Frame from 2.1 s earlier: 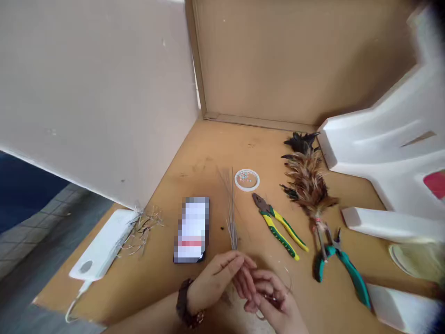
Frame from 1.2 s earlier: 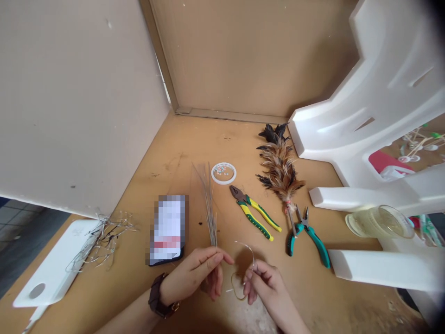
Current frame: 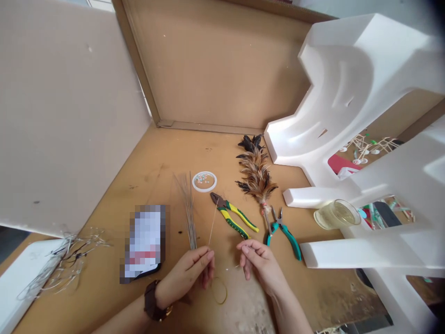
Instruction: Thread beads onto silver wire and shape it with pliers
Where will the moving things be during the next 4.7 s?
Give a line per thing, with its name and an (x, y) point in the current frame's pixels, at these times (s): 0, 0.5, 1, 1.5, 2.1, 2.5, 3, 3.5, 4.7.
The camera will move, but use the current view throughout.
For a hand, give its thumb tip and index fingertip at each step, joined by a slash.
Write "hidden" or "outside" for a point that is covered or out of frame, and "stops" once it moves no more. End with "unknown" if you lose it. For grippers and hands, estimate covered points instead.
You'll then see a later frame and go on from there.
curved silver wire with beads: (214, 249) (223, 262) (222, 260) (224, 259) (254, 270) (253, 270) (253, 278) (257, 277) (263, 272)
left hand: (216, 254)/(213, 271) (217, 253)/(220, 264) (213, 247)/(215, 255) (211, 245)/(211, 249) (193, 241)/(185, 249) (194, 244)/(190, 246) (189, 246)/(191, 246) (186, 245)/(189, 244) (200, 256)/(204, 256)
right hand: (243, 247)/(237, 249) (243, 249)/(235, 255) (241, 249)/(233, 256) (252, 253)/(246, 258) (263, 247)/(259, 244) (263, 245)/(259, 240) (270, 249)/(265, 243) (275, 249)/(269, 243) (282, 255)/(276, 247)

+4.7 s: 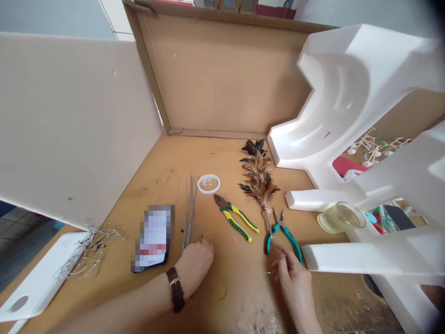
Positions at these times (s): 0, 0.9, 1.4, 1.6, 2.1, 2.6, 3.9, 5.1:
teal needle-nose pliers: (280, 231) (280, 231) (280, 231) (280, 231) (280, 231) (280, 231) (280, 231) (292, 242)
curved silver wire with beads: (263, 272) (265, 269) (268, 269) (258, 251) (268, 221) (266, 225) (259, 222) (258, 201)
straight silver wire: (216, 235) (238, 222) (251, 224) (259, 218) (268, 210) (266, 217) (256, 210) (237, 183)
left hand: (202, 252)/(206, 254) (240, 226)/(234, 229) (254, 226)/(248, 229) (264, 227)/(255, 227) (271, 220)/(265, 218) (269, 225)/(264, 230) (257, 208)/(256, 212) (242, 186)/(241, 186)
right hand: (281, 255)/(276, 248) (283, 254)/(278, 247) (284, 253)/(278, 245) (293, 254)/(296, 242) (275, 209)/(267, 209) (272, 211)/(263, 209) (258, 222)/(254, 228) (304, 255)/(287, 235)

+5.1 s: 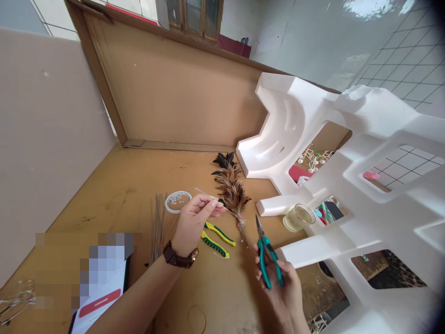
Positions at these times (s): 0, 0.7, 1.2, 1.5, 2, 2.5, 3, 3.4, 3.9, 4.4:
teal needle-nose pliers: (265, 248) (251, 254) (249, 248) (249, 245) (249, 247) (247, 247) (248, 246) (246, 244) (244, 240) (270, 243)
curved silver wire with beads: (233, 215) (240, 220) (243, 227) (244, 230) (244, 230) (244, 231) (244, 232) (242, 227) (239, 220) (247, 257)
straight silver wire: (212, 199) (225, 214) (229, 220) (231, 223) (231, 223) (232, 226) (232, 226) (231, 223) (223, 214) (181, 264)
left hand: (217, 202)/(216, 202) (227, 218)/(231, 217) (232, 223)/(233, 224) (237, 227)/(236, 228) (236, 228)/(237, 229) (237, 232)/(240, 231) (238, 233)/(241, 232) (235, 229)/(237, 229) (226, 216)/(225, 217) (209, 232)/(206, 238)
right hand: (275, 257)/(260, 242) (258, 288)/(242, 257) (249, 278)/(238, 246) (250, 274)/(238, 245) (247, 270)/(237, 247) (241, 267)/(237, 258) (239, 258)/(237, 257) (236, 254)/(236, 250) (238, 251)/(235, 243) (277, 254)/(253, 239)

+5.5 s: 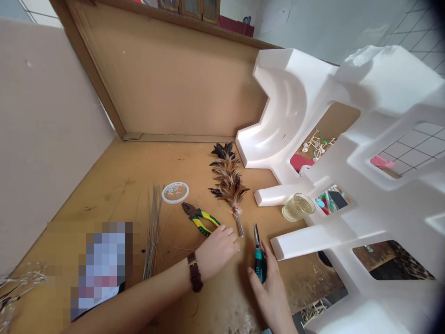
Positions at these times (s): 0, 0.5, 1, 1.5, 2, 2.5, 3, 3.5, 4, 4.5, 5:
teal needle-nose pliers: (259, 255) (247, 241) (240, 242) stops
curved silver wire with beads: (241, 250) (211, 266) (209, 259) (192, 252) (192, 251) (191, 249) (180, 247) (171, 241) (170, 249) (171, 248) (163, 250)
left hand: (235, 249)/(232, 253) (198, 268)/(206, 271) (181, 255)/(187, 232) (195, 254)/(196, 256) (196, 256)/(198, 255) (193, 252)/(195, 255) (183, 248)/(189, 251) (163, 244)/(169, 255) (169, 248)/(177, 258) (181, 254)/(183, 254) (172, 249)/(181, 254)
right hand: (254, 268)/(263, 244) (241, 250)/(243, 238) (227, 241)/(222, 238) (213, 243)/(210, 242) (209, 244)/(205, 242) (212, 245)/(209, 242) (198, 247)/(199, 250) (197, 240)/(199, 246) (187, 251)/(191, 256) (189, 250)/(191, 255) (185, 252)/(187, 257)

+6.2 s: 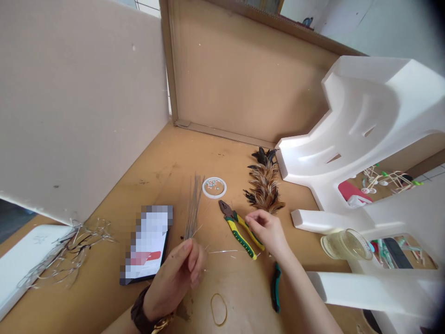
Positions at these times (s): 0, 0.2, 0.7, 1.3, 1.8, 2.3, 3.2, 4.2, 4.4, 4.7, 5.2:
curved silver wire with beads: (219, 251) (218, 251) (213, 244) (215, 245) (229, 252) (233, 253) (233, 253) (223, 261) (225, 266) (219, 252) (215, 251)
small pearl bead: hidden hidden hidden (229, 189) (259, 239) (259, 241) (255, 239) hidden hidden hidden hidden
left hand: (194, 242)/(191, 269) (193, 240)/(188, 266) (191, 236)/(187, 261) (187, 232)/(184, 257) (193, 242)/(191, 268) (197, 241)/(195, 267) (197, 239)/(195, 263) (195, 242)/(191, 271) (194, 243)/(187, 272) (177, 234)/(173, 263) (185, 233)/(178, 260)
right hand: (248, 217)/(247, 221) (231, 196)/(228, 199) (218, 186)/(216, 186) (230, 187)/(228, 190) (259, 238)/(255, 241) (260, 238)/(256, 244) (259, 241)/(257, 242) (226, 261)/(230, 265) (230, 263)/(233, 266) (255, 243)/(253, 250) (226, 203)/(227, 209)

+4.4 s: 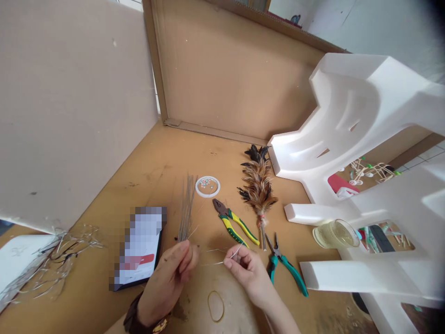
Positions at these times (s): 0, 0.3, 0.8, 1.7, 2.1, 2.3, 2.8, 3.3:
curved silver wire with beads: (219, 263) (213, 249) (209, 249) (222, 248) (222, 259) (219, 259) (216, 257) (222, 248)
left hand: (187, 242)/(181, 271) (170, 235)/(166, 263) (178, 233)/(171, 260) (213, 250)/(214, 254) (214, 252)/(219, 258) (215, 257)/(220, 259) (213, 256)/(211, 264) (211, 253)/(211, 252)
right hand: (225, 259)/(228, 262) (249, 238)/(248, 245) (220, 201)/(221, 207) (242, 240)/(242, 260) (227, 265)/(229, 254) (213, 264)/(217, 265) (214, 259)/(216, 265) (237, 253)/(240, 261)

